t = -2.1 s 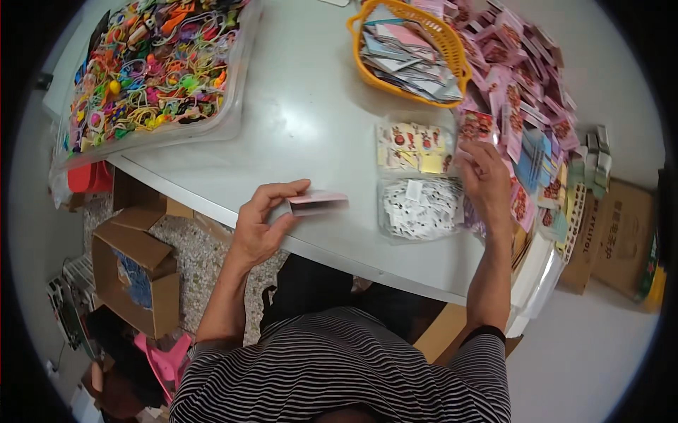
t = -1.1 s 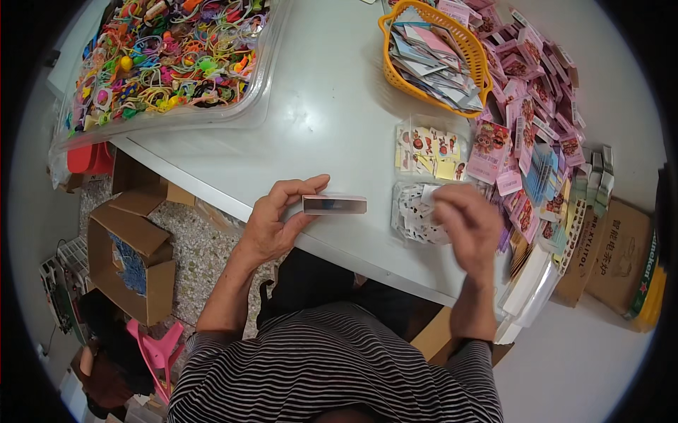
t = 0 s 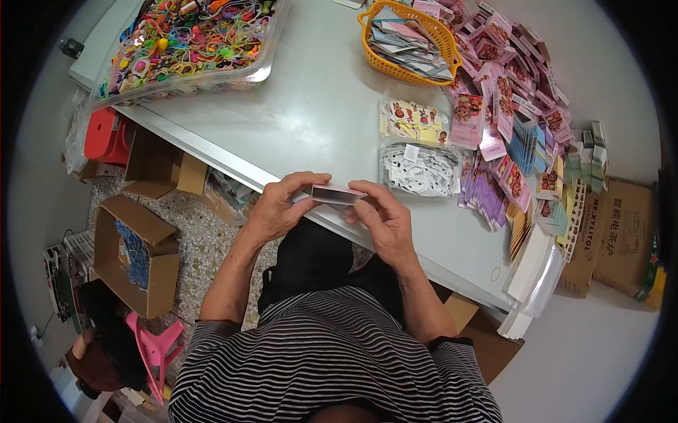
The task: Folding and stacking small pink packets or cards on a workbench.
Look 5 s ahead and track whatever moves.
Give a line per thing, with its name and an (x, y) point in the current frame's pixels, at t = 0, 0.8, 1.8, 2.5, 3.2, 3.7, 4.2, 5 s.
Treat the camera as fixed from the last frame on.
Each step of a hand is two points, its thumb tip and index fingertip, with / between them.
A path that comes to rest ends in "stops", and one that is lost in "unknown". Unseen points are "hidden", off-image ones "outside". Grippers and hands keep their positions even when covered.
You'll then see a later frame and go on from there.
pink printed card box: (338, 196) (336, 188) (340, 173) (340, 174) (342, 176) (355, 158) (343, 163) (343, 162)
small cartoon sticker sheet: hidden (443, 137) (408, 145) (379, 162) hidden hidden hidden hidden
left hand: (314, 203)/(325, 178) (321, 197)/(325, 177) (327, 191)/(323, 172) (327, 193)/(323, 172) (328, 193)/(329, 175) (339, 176)/(337, 157) (336, 155)/(337, 157) (342, 148)/(348, 133)
right hand: (360, 204)/(352, 186) (452, 139)/(447, 126) (424, 148)/(421, 150) (399, 169)/(399, 163) (378, 172)/(373, 162) (369, 161)/(361, 162) unknown

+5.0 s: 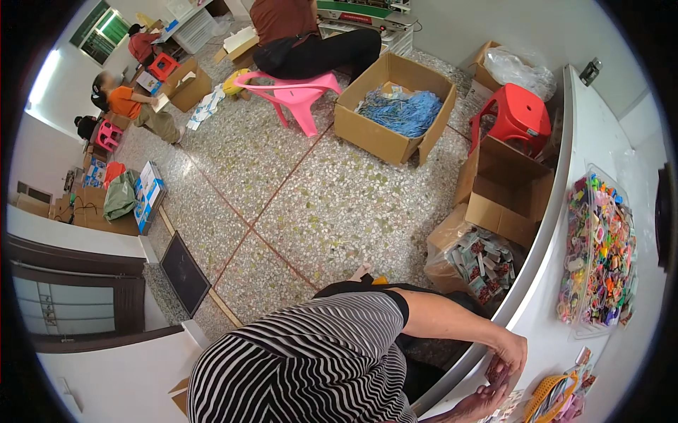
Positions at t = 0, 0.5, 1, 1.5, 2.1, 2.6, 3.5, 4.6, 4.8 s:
pink printed card box: (498, 372) (509, 372) (508, 379) (508, 381) (512, 377) (499, 367) outside stops
pink printed card box: hidden hidden hidden hidden hidden hidden hidden outside (482, 393)
left hand: (509, 373)/(516, 375) (505, 370)/(509, 370) (505, 372)/(506, 372) (504, 370)/(509, 373) (503, 369)/(514, 371) (499, 351)/(505, 353) (458, 400)/(473, 397) (439, 412)/outside (473, 389)/(486, 388)
right hand: (505, 387)/(506, 376) (498, 385)/(504, 377) (497, 385)/(503, 380) (495, 385)/(502, 381) (505, 384)/(510, 377) (495, 375)/(504, 370) outside outside/(453, 421) outside

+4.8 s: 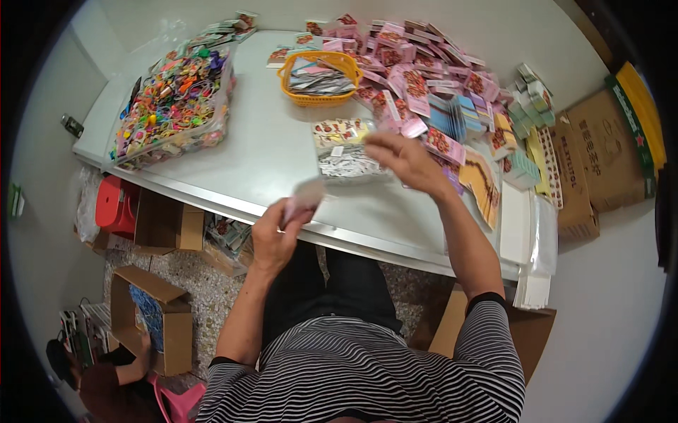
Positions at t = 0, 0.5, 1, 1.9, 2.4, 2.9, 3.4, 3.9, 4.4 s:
pink printed card box: (304, 201) (272, 180) (276, 180) (297, 211) (297, 218) (284, 205) (247, 209) (225, 204) (255, 196)
blue-gray card: hidden hidden (336, 62) (303, 167) (296, 192) (287, 193) (244, 199) (221, 195) (253, 184)
lavender hair tie: hidden hidden hidden hidden hidden hidden hidden (211, 69) (243, 166)
left hand: (303, 216)/(296, 202) (272, 187)/(267, 180) (275, 189)/(268, 179) (293, 220)/(290, 202) (295, 229)/(291, 211) (281, 219)/(276, 203) (246, 221)/(242, 211) (226, 215)/(222, 206) (253, 208)/(246, 195)
right hand: (366, 162)/(359, 151) (322, 65)/(327, 63) (334, 57)/(340, 55) (323, 162)/(322, 142) (314, 185)/(306, 174) (296, 177)/(290, 160) (206, 92)/(205, 84) (203, 74)/(211, 67) (251, 150)/(247, 149)

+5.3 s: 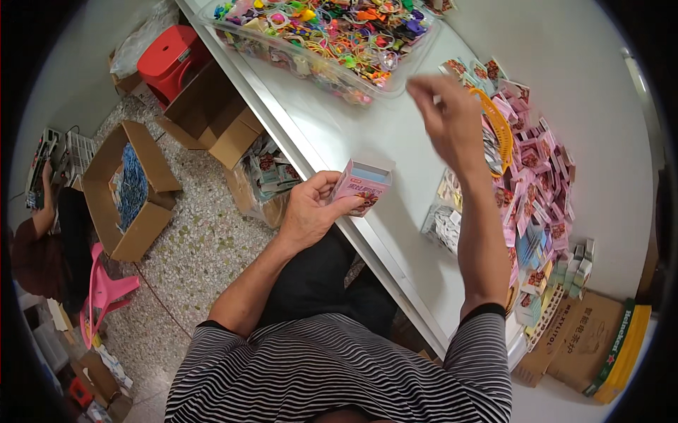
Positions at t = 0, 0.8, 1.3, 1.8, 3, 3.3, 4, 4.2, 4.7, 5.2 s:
pink printed card box: (361, 188) (342, 170) (354, 167) (348, 179) (370, 199) (371, 202) (377, 241) (374, 225) (389, 231) (404, 236)
blue-gray card: (369, 176) (345, 159) (357, 148) (350, 164) hidden hidden hidden hidden hidden hidden
pale yellow hair tie: hidden (387, 30) (435, 39) (402, 31) (386, 183) (397, 199) hidden hidden hidden hidden
left hand: (356, 201)/(353, 180) (338, 183)/(334, 165) (350, 176)/(345, 156) (345, 192)/(341, 174) (367, 214)/(362, 190) (373, 218)/(367, 195) (371, 251)/(370, 231) (369, 241)/(367, 219) unknown
right hand: (411, 90)/(410, 81) (390, 23)/(391, 26) (454, 25)/(448, 21) (403, 36)/(405, 33) (396, 186)/(398, 178) (398, 200)/(402, 187) (412, 254)/(412, 244) (462, 236)/(466, 223) (465, 218)/(465, 215) (468, 231)/(465, 232)

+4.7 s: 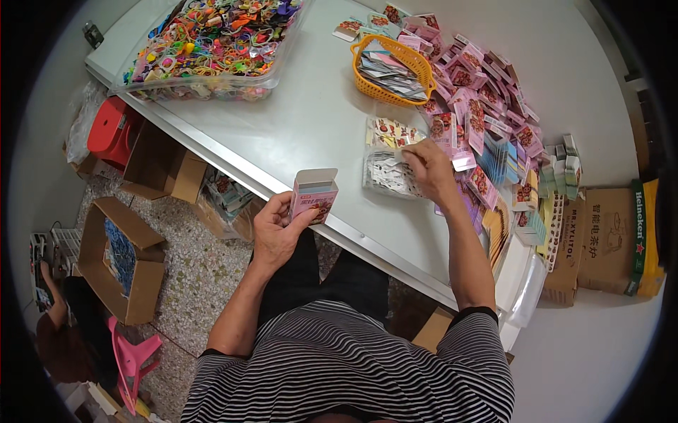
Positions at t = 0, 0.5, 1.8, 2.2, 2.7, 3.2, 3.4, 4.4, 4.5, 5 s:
pink printed card box: (324, 196) (340, 196) (324, 191) (315, 183) (301, 172) (306, 168) (304, 167) (301, 167) (300, 169) (299, 160)
small cartoon sticker sheet: hidden hidden (401, 121) (329, 179) hidden hidden hidden hidden hidden hidden
right hand: (405, 156)/(405, 153) (395, 163)/(395, 166) (407, 130)/(402, 126) (341, 185)/(336, 175) (324, 160)/(314, 158) (321, 162)/(312, 154) (322, 162)/(312, 154) (320, 168)/(311, 160) (318, 172)/(310, 162) (316, 163)/(310, 154)

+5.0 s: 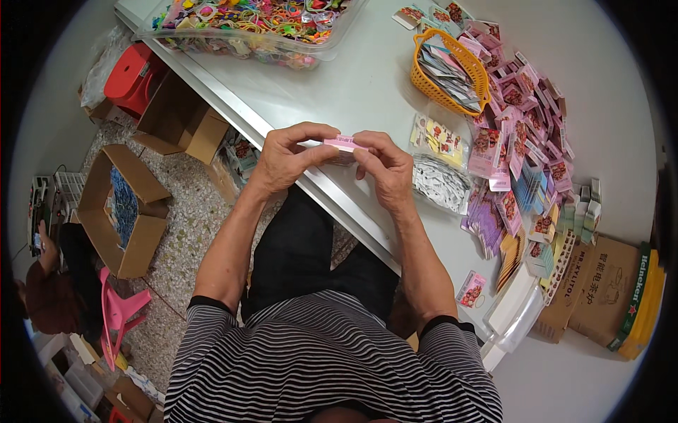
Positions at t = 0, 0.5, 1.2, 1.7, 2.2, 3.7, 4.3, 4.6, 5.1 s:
pink printed card box: (342, 148) (340, 152) (346, 148) (321, 187) (474, 289) (479, 293) stops
pink printed card box: (498, 150) (498, 150) (498, 150) (498, 150) (498, 150) (498, 150) (497, 146) (487, 134) (518, 137)
left hand: (330, 151)/(336, 137) (331, 147)/(338, 138) (329, 153)/(335, 138) (301, 171)/(303, 156) (357, 187)/(357, 170) (352, 110)/(337, 115) (355, 113)/(337, 112) (353, 113)/(336, 114) (342, 95)/(329, 103)
right hand: (358, 154)/(353, 142) (357, 152)/(352, 143) (348, 160)/(347, 147) (338, 222)/(354, 185) (475, 301)/(480, 300) (446, 230)/(450, 227) (498, 149)/(504, 145) (482, 138)/(489, 139) (502, 165)/(522, 157)

